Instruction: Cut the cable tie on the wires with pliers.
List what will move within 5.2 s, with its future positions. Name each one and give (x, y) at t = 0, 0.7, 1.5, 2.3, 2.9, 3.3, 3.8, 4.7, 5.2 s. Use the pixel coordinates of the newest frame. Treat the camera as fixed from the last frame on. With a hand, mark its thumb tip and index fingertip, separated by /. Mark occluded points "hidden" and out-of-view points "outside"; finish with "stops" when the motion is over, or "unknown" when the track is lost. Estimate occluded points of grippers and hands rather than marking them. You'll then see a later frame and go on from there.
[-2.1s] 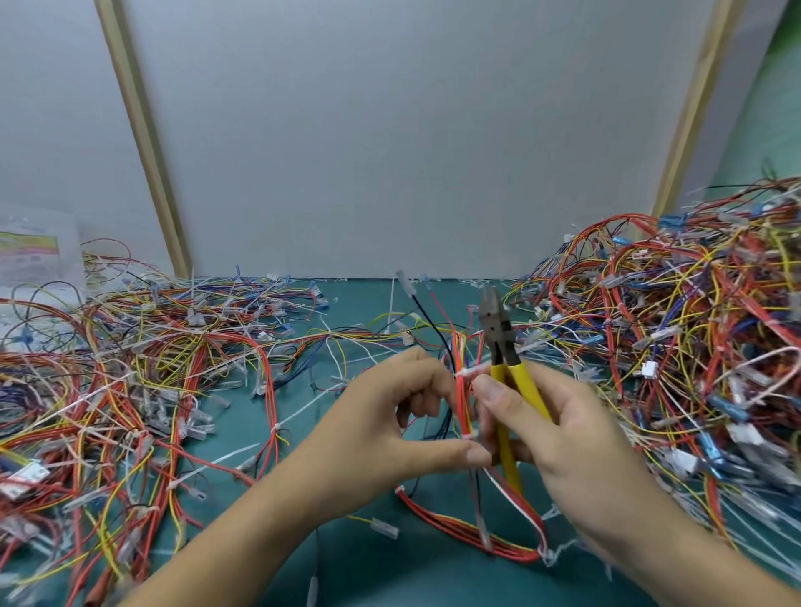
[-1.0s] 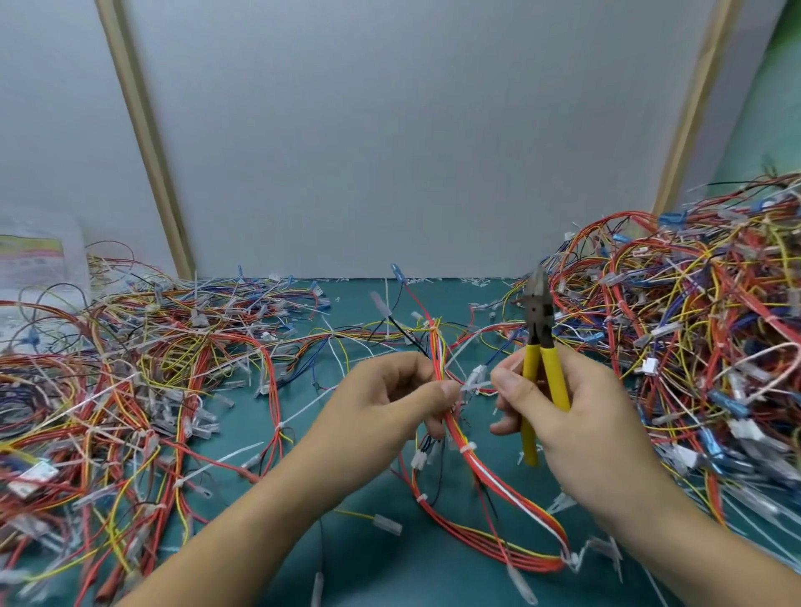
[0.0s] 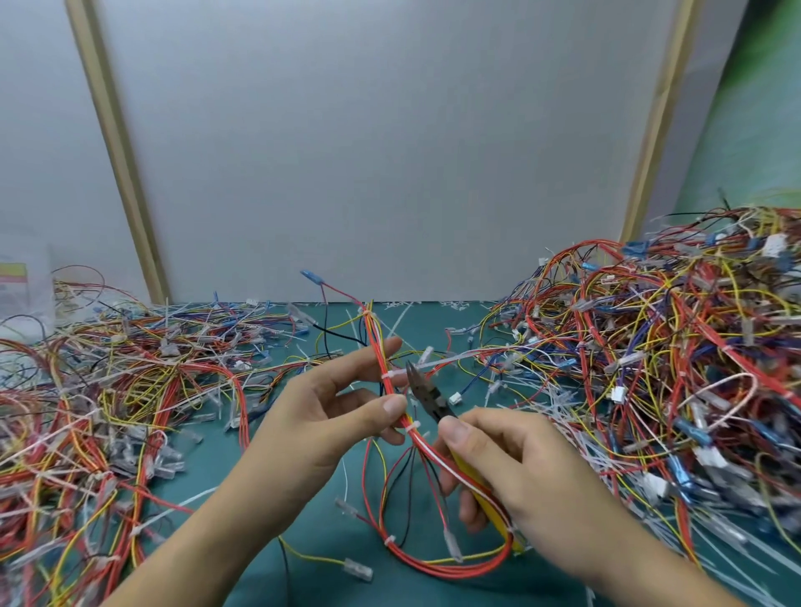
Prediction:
yellow-handled cutting pliers: (451, 426) (437, 431) (436, 427) (439, 422) (502, 378) (478, 399) (514, 375) (479, 410) (502, 392)
red and yellow wire harness with cable ties: (413, 432) (415, 437) (414, 436) (417, 443) (432, 477) (418, 487) (357, 476) (376, 514) (377, 515)
left hand: (400, 407)/(402, 344) (399, 411)/(398, 337) (400, 413)/(400, 340) (406, 417)/(405, 343) (423, 444)/(395, 430) (408, 420)/(400, 396) (410, 404)/(410, 380) (438, 451)/(429, 391) (422, 447)/(434, 399)
right hand: (444, 420)/(443, 472) (434, 432)/(436, 479) (436, 427)/(436, 477) (435, 427)/(472, 493) (478, 408)/(458, 397) (442, 433)/(434, 426) (467, 407)/(468, 396) (447, 429)/(443, 421) (462, 418)/(470, 417)

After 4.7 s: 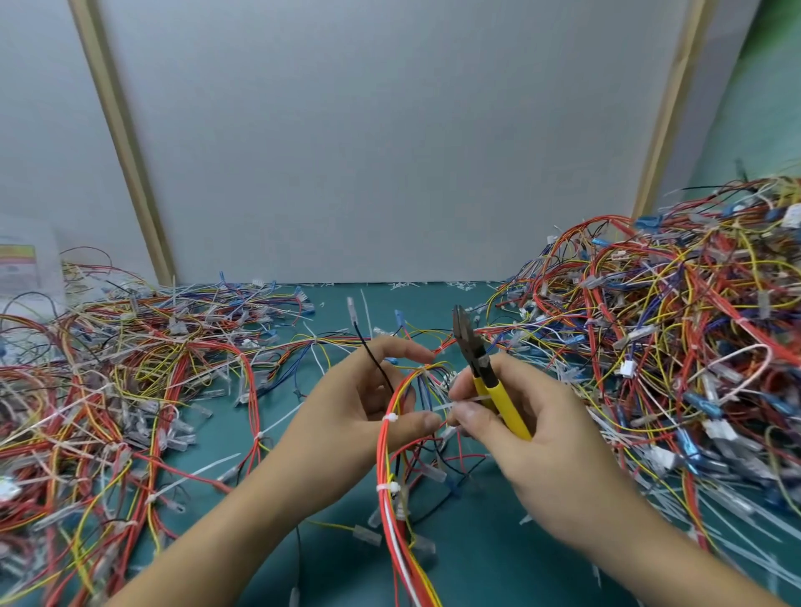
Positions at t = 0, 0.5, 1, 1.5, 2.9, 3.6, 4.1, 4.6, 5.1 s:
yellow-handled cutting pliers: (488, 382) (511, 365) (533, 336) (454, 411) (450, 409) (450, 411) (452, 412) (452, 413) (455, 400)
red and yellow wire harness with cable ties: (386, 482) (386, 484) (377, 445) (399, 446) stops
left hand: (447, 422)/(437, 364) (430, 419)/(442, 372) (416, 407)/(417, 335) (410, 385)/(399, 310) (409, 386)/(402, 313) (413, 388)/(405, 316) stops
right hand: (456, 401)/(451, 393) (470, 391)/(478, 389) (496, 340)/(497, 351) (442, 416)/(450, 467) (441, 417)/(458, 480) (441, 421)/(463, 485) (445, 426)/(471, 487) (445, 426)/(473, 489) (451, 409)/(469, 473)

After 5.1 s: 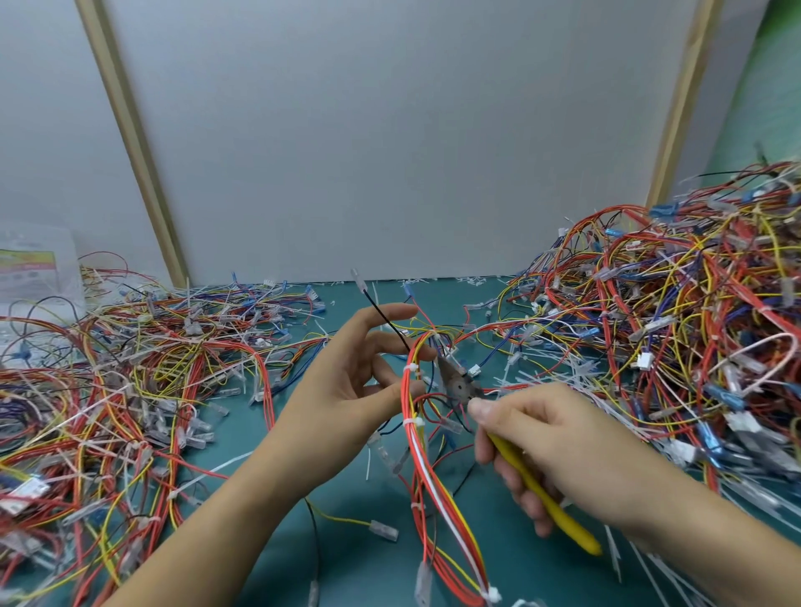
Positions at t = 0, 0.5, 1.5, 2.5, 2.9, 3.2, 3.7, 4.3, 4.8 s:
yellow-handled cutting pliers: (469, 395) (510, 361) (510, 364) (517, 364) (509, 368) (515, 365) (515, 363) (520, 362) (515, 343)
red and yellow wire harness with cable ties: (414, 444) (368, 457) (382, 477) (399, 472) (403, 464) (397, 464) (392, 464) (399, 464) (394, 431)
left hand: (425, 384)/(418, 315) (442, 404)/(447, 349) (446, 403)/(453, 392) (432, 390)/(443, 387) (439, 392)/(441, 375) (430, 380)/(424, 375) (428, 392)/(431, 381) (437, 393)/(436, 381) (414, 359)/(400, 338)
right hand: (466, 404)/(485, 468) (474, 381)/(468, 385) (468, 386)/(485, 407) (480, 384)/(494, 404) (477, 387)/(487, 408) (486, 383)/(489, 401) (485, 378)/(491, 395) (487, 377)/(490, 392) (507, 360)/(471, 385)

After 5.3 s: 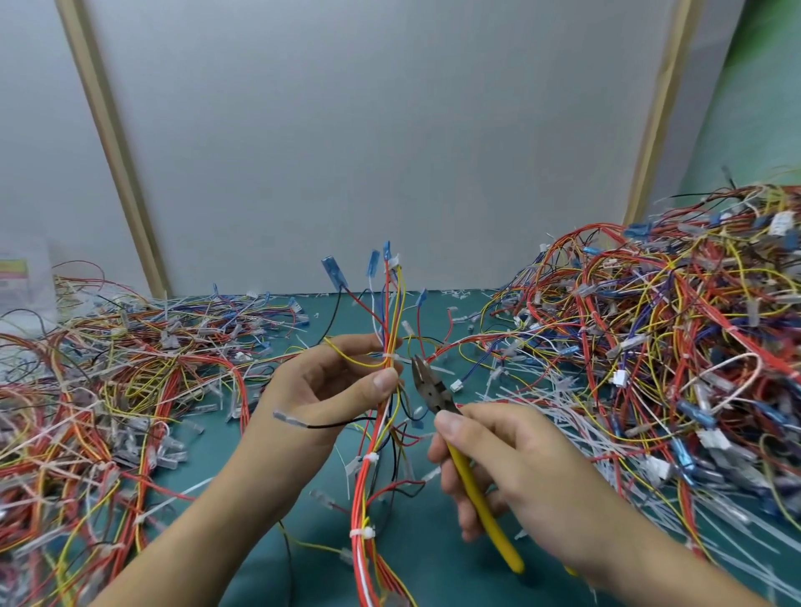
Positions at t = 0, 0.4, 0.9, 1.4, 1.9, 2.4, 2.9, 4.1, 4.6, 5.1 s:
yellow-handled cutting pliers: (444, 408) (439, 413) (441, 411) (443, 408) (486, 381) (515, 366) (528, 358) (458, 417) (495, 382) (495, 309)
red and yellow wire harness with cable ties: (372, 458) (374, 462) (374, 466) (375, 468) (360, 462) (417, 421) (372, 469) (367, 540) (399, 475) (388, 468)
left hand: (395, 381)/(388, 348) (395, 382)/(396, 349) (404, 385)/(401, 345) (400, 388)/(403, 349) (385, 378)/(399, 357) (419, 426)/(438, 392) (313, 322)/(336, 362) (340, 375)/(356, 353) (344, 329)/(360, 337) (381, 290)/(376, 310)
right hand: (437, 413)/(431, 464) (429, 416)/(425, 471) (434, 415)/(426, 478) (432, 412)/(436, 481) (446, 392)/(449, 421) (475, 386)/(467, 389) (492, 374)/(484, 378) (431, 444)/(420, 447) (469, 399)/(461, 402) (469, 333)/(465, 324)

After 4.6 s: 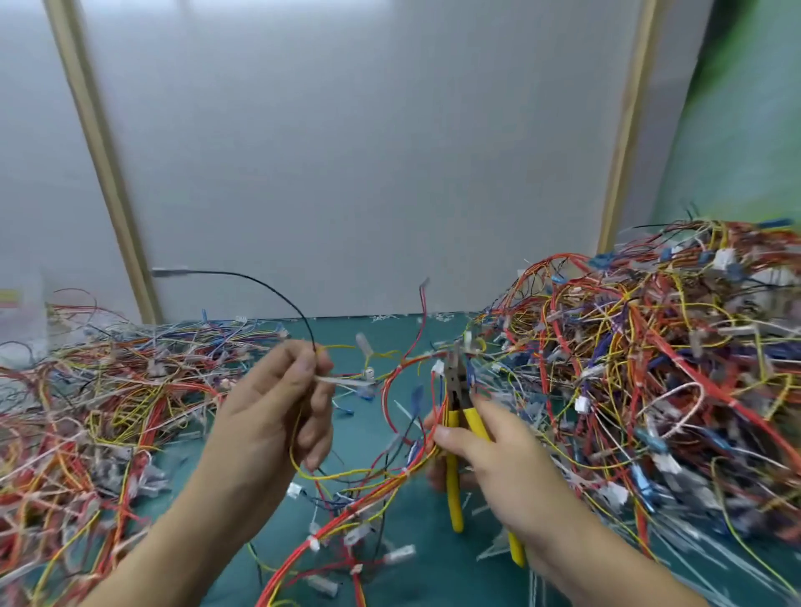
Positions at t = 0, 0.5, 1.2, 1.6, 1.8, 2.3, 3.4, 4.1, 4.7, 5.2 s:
yellow-handled cutting pliers: (461, 408) (462, 338) (449, 338) (454, 336) (455, 349) (485, 311) (478, 389) (492, 382) (438, 437) (438, 439)
red and yellow wire harness with cable ties: (365, 501) (355, 494) (345, 493) (341, 488) (355, 492) (312, 461) (430, 495) (433, 500) (428, 509) (430, 513)
left hand: (314, 361)/(329, 369) (348, 325)/(341, 345) (420, 378)/(408, 309) (402, 342)/(387, 349) (422, 333)/(410, 345) (258, 198)/(287, 219) (413, 418)/(416, 342) (419, 428)/(420, 386) (393, 399)/(385, 347) (398, 405)/(391, 351)
right hand: (437, 425)/(429, 429) (439, 361)/(434, 353) (431, 354)/(432, 348) (437, 346)/(439, 344) (437, 356)/(436, 353) (474, 324)/(472, 326) (439, 399)/(441, 413) (458, 388)/(456, 400) (414, 443)/(440, 475) (412, 440)/(448, 473)

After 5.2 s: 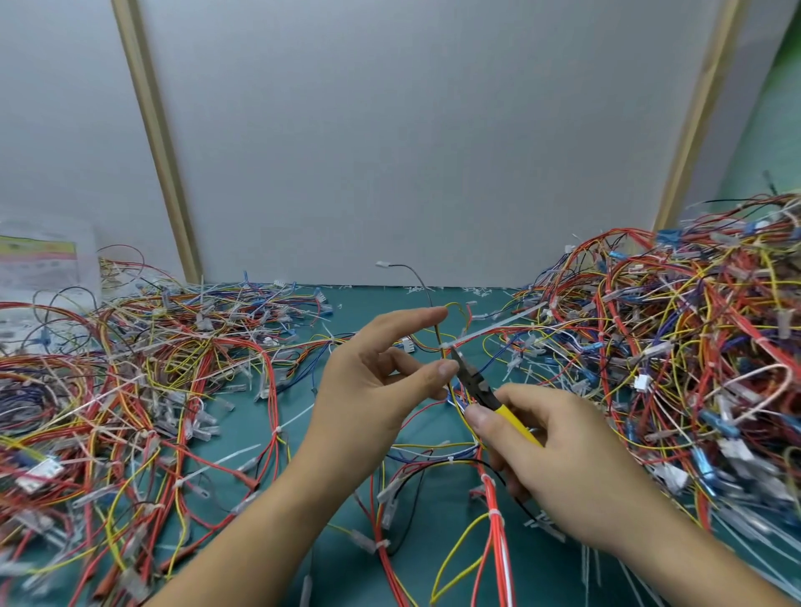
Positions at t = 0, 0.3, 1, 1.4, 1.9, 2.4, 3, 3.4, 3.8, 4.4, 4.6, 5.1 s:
left hand: (455, 367)/(448, 312) (457, 367)/(451, 312) (457, 371)/(452, 316) (458, 374)/(454, 318) (460, 374)/(457, 321) (449, 364)/(453, 323) (446, 369)/(451, 329) (443, 371)/(455, 332) (444, 372)/(453, 332) (446, 369)/(459, 322) (441, 365)/(456, 325) (444, 362)/(453, 323)
right hand: (470, 402)/(501, 439) (468, 402)/(492, 434) (473, 399)/(507, 439) (471, 401)/(505, 444) (470, 402)/(513, 447) (467, 403)/(506, 443) (467, 411)/(498, 449) (462, 418)/(490, 444) (461, 413)/(488, 444) (465, 405)/(487, 445) stops

